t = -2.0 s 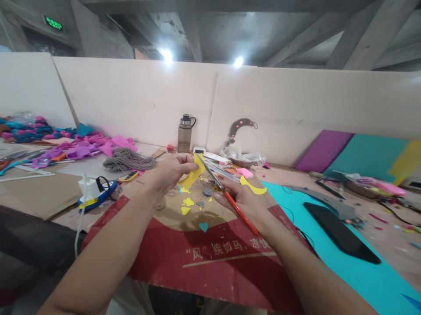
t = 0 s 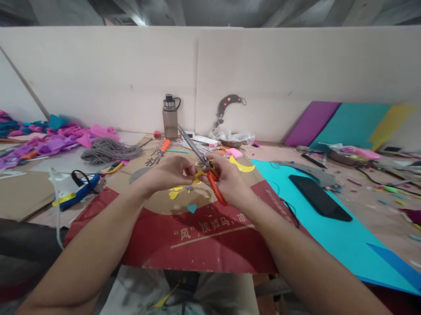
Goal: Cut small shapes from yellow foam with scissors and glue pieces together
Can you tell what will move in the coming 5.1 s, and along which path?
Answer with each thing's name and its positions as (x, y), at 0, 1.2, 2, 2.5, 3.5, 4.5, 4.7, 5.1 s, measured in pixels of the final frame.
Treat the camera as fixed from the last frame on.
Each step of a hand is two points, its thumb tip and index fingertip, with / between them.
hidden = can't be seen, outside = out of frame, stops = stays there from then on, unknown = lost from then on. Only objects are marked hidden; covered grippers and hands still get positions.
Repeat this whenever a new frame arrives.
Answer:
scissors with red and yellow handles: (206, 166) (249, 146) (207, 167) stops
curved yellow foam strip: (199, 174) (215, 142) (166, 126) (174, 130) (177, 133) stops
left hand: (195, 180)/(192, 183) (223, 150)/(217, 152) (176, 133)/(170, 137) (184, 138)/(179, 140) (186, 142)/(184, 141) stops
right hand: (205, 179)/(198, 160) (227, 147)/(237, 142) (197, 171)/(198, 175) (199, 170)/(202, 174) (199, 171)/(206, 177) (199, 171)/(205, 176) (199, 171)/(205, 177) (199, 170)/(200, 174)

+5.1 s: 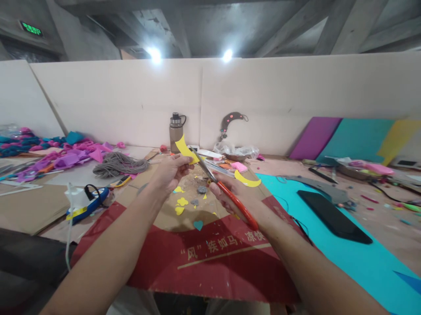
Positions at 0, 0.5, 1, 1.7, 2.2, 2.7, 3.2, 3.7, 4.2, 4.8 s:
scissors with red and yellow handles: (216, 182) (216, 182) (216, 182) (217, 183) (215, 183) (214, 183) (214, 183) (215, 183) (215, 186) (210, 192)
curved yellow foam strip: (185, 151) (185, 149) (185, 149) (185, 150) (187, 150) (187, 150) (187, 151) (187, 151) (186, 152) (176, 155)
left hand: (194, 158)/(192, 157) (194, 158)/(192, 157) (194, 158)/(192, 157) (194, 158)/(192, 157) (197, 159)/(194, 158) (197, 159)/(194, 159) (197, 160)/(195, 159) (196, 160)/(194, 158) (193, 161)/(190, 161) (180, 167)/(180, 164)
right hand: (207, 186)/(208, 189) (207, 188)/(212, 192) (207, 189)/(215, 193) (206, 190)/(213, 193) (206, 188)/(211, 191) (205, 186)/(207, 190) (205, 187)/(207, 190) (205, 188)/(205, 190) (205, 190)/(212, 196) (205, 199)/(213, 203)

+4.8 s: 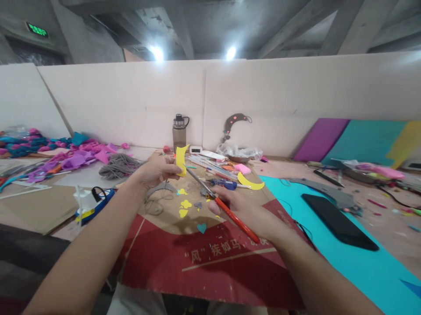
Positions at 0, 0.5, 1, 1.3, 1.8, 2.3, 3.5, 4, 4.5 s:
scissors with red and yellow handles: (214, 197) (225, 162) (232, 162) (244, 164) (242, 164) (237, 167) stops
curved yellow foam strip: (181, 159) (194, 169) (217, 167) (227, 164) (225, 166) (222, 168) stops
left hand: (184, 171)/(184, 168) (193, 181)/(192, 181) (210, 178)/(204, 182) (220, 174)/(216, 176) (216, 174)/(214, 179) (214, 175)/(210, 180) (216, 177)/(213, 181) stops
right hand: (209, 204)/(217, 207) (205, 177)/(216, 164) (212, 172)/(222, 165) (222, 166)/(230, 165) (221, 167)/(229, 168) (217, 169)/(225, 172) (216, 173)/(220, 177) (216, 174)/(222, 178) (216, 175)/(217, 181)

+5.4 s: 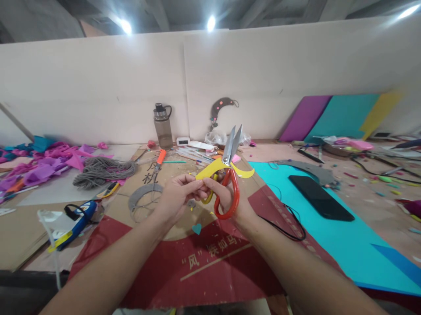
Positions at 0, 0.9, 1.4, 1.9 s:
scissors with red and yellow handles: (226, 168) (225, 171) (213, 179) (196, 193)
curved yellow foam strip: (211, 169) (187, 159) (187, 159) (165, 146)
left hand: (204, 181)/(199, 186) (187, 169)/(181, 175) (185, 168)/(178, 176) (167, 160)/(165, 162)
right hand: (204, 176)/(210, 178) (213, 170)/(211, 171) (201, 182)/(200, 177) (186, 208)/(186, 199)

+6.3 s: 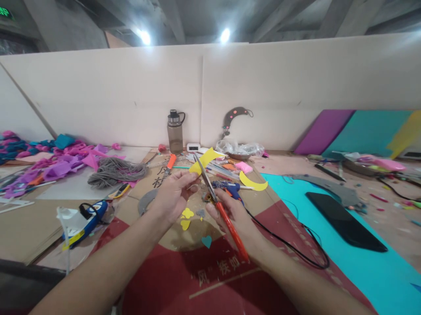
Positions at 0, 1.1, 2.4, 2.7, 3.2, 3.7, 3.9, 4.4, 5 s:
curved yellow foam strip: (205, 160) (204, 163) (207, 167) (207, 169) (204, 178) (202, 182) (201, 185) (205, 174) (207, 175)
left hand: (198, 174)/(194, 176) (195, 176)/(193, 179) (199, 178)/(194, 182) (196, 179)/(190, 182) (191, 182)/(186, 186) (189, 184)/(183, 187) (188, 186)/(181, 189) (192, 183)/(186, 187) (195, 182)/(188, 186)
right hand: (204, 206)/(206, 204) (204, 207)/(208, 208) (203, 208)/(203, 203) (204, 209)/(204, 207) (205, 212)/(207, 214) (205, 213)/(210, 220) (205, 216)/(207, 219) (203, 213)/(195, 200) (203, 213)/(199, 205)

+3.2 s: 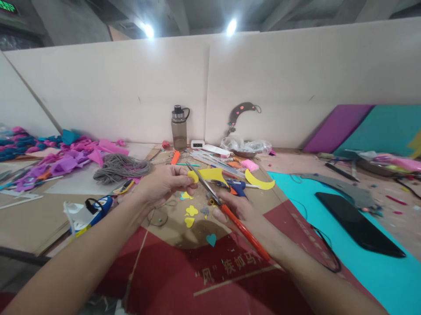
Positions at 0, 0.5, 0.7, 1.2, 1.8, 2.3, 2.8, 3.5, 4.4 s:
scissors with red and yellow handles: (220, 204) (219, 206) (219, 206) (217, 203) (219, 202) (219, 202) (219, 203) (218, 206) (255, 175)
curved yellow foam strip: (210, 175) (207, 180) (206, 183) (210, 171) (213, 172) (213, 172) (213, 174) (208, 186) (217, 187)
left hand: (196, 180)/(191, 183) (193, 181)/(187, 185) (192, 184)/(185, 186) (197, 181)/(191, 185) (200, 180)/(193, 184) (200, 182)/(193, 184) (198, 181)/(193, 185) (194, 188)/(189, 189) (208, 190)/(203, 190)
right hand: (210, 211)/(212, 213) (210, 212)/(215, 218) (210, 214)/(212, 217) (208, 212)/(200, 198) (209, 212)/(204, 203) (208, 212)/(202, 205) (211, 209)/(204, 202) (211, 217)/(205, 213) (231, 186)/(239, 168)

